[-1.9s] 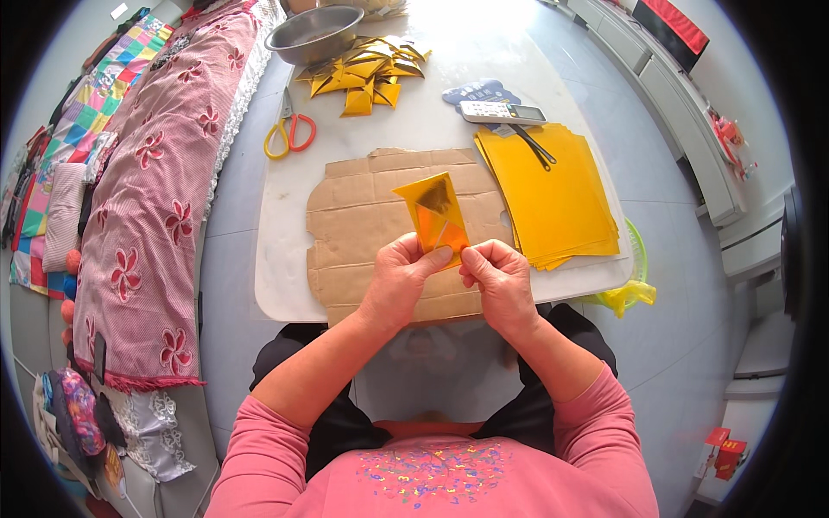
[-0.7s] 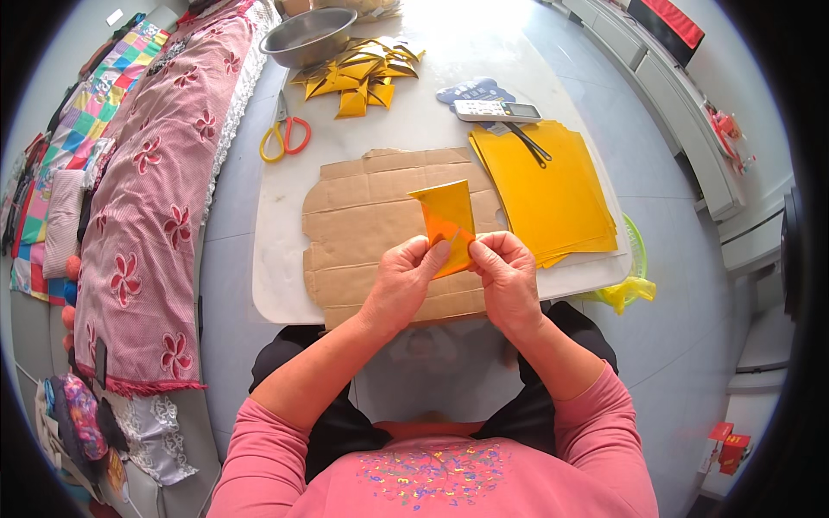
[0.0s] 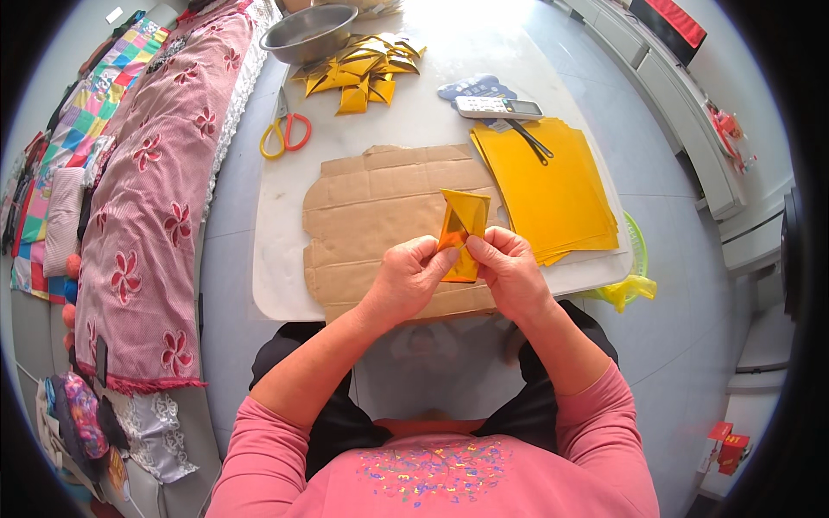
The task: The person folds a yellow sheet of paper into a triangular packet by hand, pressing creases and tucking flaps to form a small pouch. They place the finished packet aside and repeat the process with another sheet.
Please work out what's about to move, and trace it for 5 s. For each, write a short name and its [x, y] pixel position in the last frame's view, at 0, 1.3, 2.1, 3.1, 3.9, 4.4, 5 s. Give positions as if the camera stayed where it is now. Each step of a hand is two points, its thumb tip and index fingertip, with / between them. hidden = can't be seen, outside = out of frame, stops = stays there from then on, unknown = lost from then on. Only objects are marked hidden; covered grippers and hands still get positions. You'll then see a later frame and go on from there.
folded gold paper packet: [462, 233] [476, 225] [478, 227] [467, 223] [446, 222] [476, 220] [453, 210]
left hand: [453, 251]/[450, 262] [445, 243]/[446, 241] [435, 240]/[433, 241] [425, 258]/[416, 264] [455, 237]/[458, 225] [480, 236]/[486, 226] [466, 219]/[469, 205]
right hand: [478, 237]/[471, 243] [477, 242]/[474, 233] [476, 243]/[473, 232] [478, 231]/[479, 239] [471, 246]/[470, 254] [507, 252]/[503, 257] [483, 232]/[481, 241]

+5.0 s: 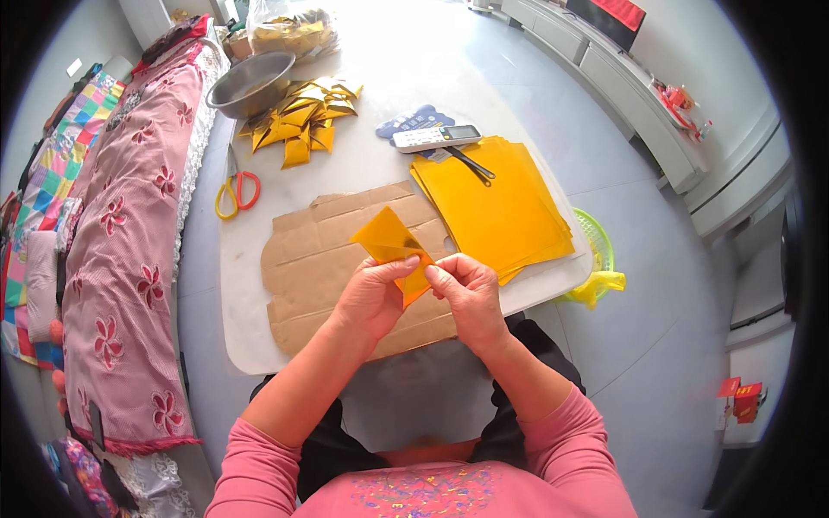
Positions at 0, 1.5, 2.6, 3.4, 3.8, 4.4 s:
folded gold paper packet: [398, 251] [384, 261] [380, 269] [366, 267] stops
left hand: [411, 258]/[413, 243] [395, 263]/[401, 255] [393, 267]/[394, 256] [380, 272]/[376, 257] [382, 268]/[377, 253] [377, 260]/[375, 248]
right hand: [430, 267]/[430, 276] [414, 270]/[419, 273] [405, 284]/[409, 293] [401, 295]/[410, 294] [389, 303]/[398, 298] [389, 297]/[389, 293]

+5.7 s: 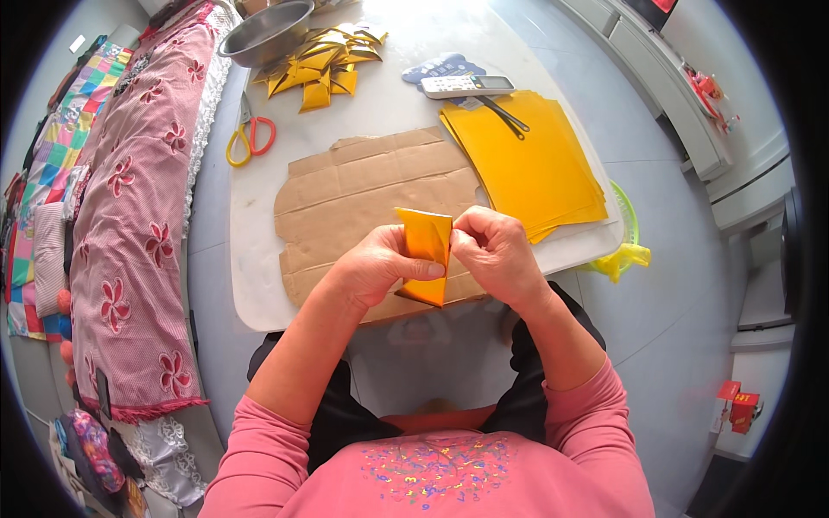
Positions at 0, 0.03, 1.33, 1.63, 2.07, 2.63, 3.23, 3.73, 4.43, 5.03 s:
folded gold paper packet: [426, 255] [426, 255] [425, 267] [425, 265] [425, 275] [428, 285] [435, 298] [426, 274] [412, 244] [409, 237]
left hand: [436, 267]/[443, 244] [437, 268]/[443, 244] [443, 265]/[449, 250] [442, 263]/[448, 247] [447, 276]/[451, 262] [449, 292]/[455, 277] [453, 305]/[461, 286] [445, 271]/[449, 255] [425, 234]/[428, 221] [419, 225]/[420, 211]
right hand: [456, 235]/[456, 242] [457, 236]/[457, 242] [446, 221]/[449, 242] [446, 215]/[452, 239] [438, 226]/[442, 244] [435, 237]/[435, 250] [427, 239]/[432, 252] [442, 221]/[446, 241] [433, 228]/[438, 249] [431, 231]/[433, 245]

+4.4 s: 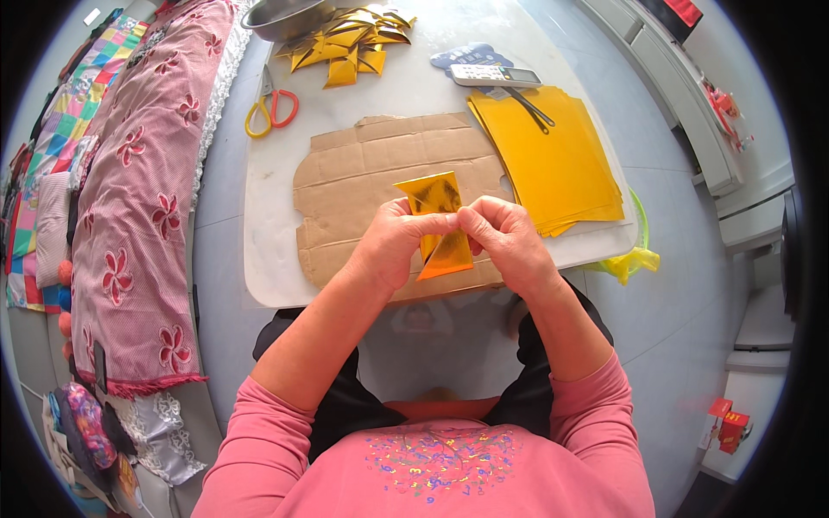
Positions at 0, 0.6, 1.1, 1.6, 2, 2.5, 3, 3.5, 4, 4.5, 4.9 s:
folded gold paper packet: [439, 225] [437, 218] [418, 194] [400, 194] [311, 31] hidden hidden hidden hidden hidden hidden
left hand: [453, 217]/[455, 204] [448, 207]/[448, 194] [423, 186]/[418, 172] [397, 176]/[393, 169] [329, 37]/[344, 49] [391, 176]/[401, 176] [369, 176]/[384, 179] [363, 176]/[377, 180] stops
right hand: [461, 211]/[463, 233] [458, 214]/[459, 229] [436, 229]/[433, 228] [425, 251]/[432, 251] [440, 244]/[443, 244] [520, 203]/[529, 203] [526, 227]/[551, 197] [520, 222]/[549, 189] [526, 216]/[551, 187] [522, 211]/[546, 184] [525, 209]/[545, 185]

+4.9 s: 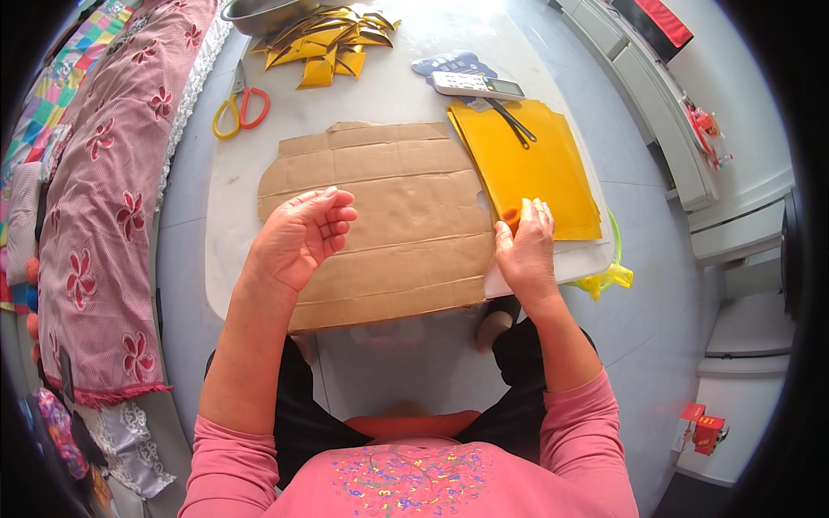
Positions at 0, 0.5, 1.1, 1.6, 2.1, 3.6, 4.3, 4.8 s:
gold foil sheet with white back: [526, 168] [530, 168] [533, 164] [551, 161] [414, 205] [391, 246] [385, 249] [391, 264]
left hand: [330, 192]/[346, 197] [331, 190]/[345, 196] [323, 189]/[340, 196] [322, 189]/[336, 195] [338, 229]/[375, 171] [364, 335]/[381, 278] [357, 308]/[356, 307] [303, 294]/[298, 288]
right hand: [501, 226]/[523, 202] [529, 223]/[531, 218] [547, 219]/[544, 205] [542, 212]/[539, 192] [439, 285]/[436, 272] [453, 240]/[453, 233] [456, 306]/[452, 285] [471, 278]/[466, 270]

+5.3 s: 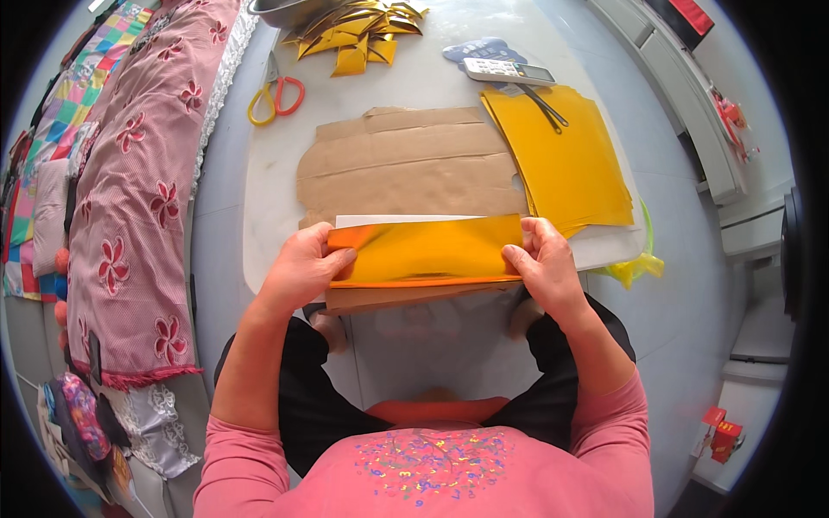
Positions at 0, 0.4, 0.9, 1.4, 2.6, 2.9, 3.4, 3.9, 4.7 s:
left hand: [351, 251]/[347, 250] [353, 250]/[337, 231] [348, 255]/[326, 214] [343, 259]/[319, 213] stops
right hand: [508, 249]/[518, 225] [509, 251]/[532, 214] [516, 256]/[506, 238] [509, 251]/[508, 234] [503, 255]/[513, 228] stops

